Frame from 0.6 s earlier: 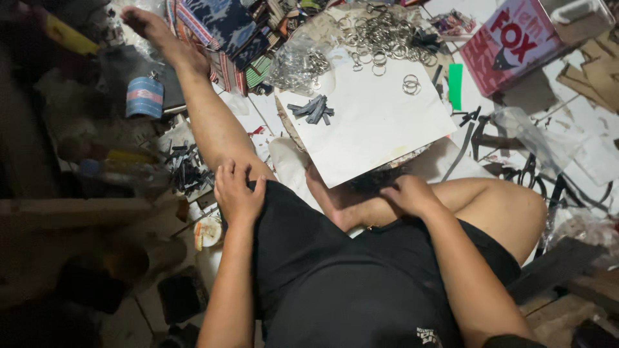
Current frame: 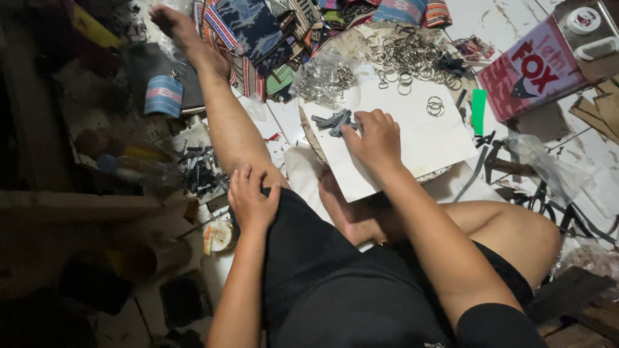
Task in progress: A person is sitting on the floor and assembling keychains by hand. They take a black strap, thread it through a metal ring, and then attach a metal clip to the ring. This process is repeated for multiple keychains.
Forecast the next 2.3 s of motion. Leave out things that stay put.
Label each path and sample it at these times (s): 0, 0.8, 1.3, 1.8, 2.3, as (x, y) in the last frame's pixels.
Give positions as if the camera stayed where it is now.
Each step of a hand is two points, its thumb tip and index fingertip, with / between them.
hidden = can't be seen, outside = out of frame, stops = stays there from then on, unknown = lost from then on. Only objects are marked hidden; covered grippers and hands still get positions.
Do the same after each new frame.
short black strap: hidden (355, 121) (373, 125) (445, 102) (454, 100)
metal key ring: (435, 102) (435, 102) (435, 102) (435, 102) (406, 99)
left hand: (277, 186)/(264, 174) (277, 184)/(264, 174) (277, 184)/(265, 174) (343, 155)/(340, 136) (417, 117)/(406, 102)
right hand: (345, 129)/(356, 119) (355, 125)/(363, 129) (380, 120)/(379, 126) (447, 106)/(451, 98) (461, 105)/(464, 98)

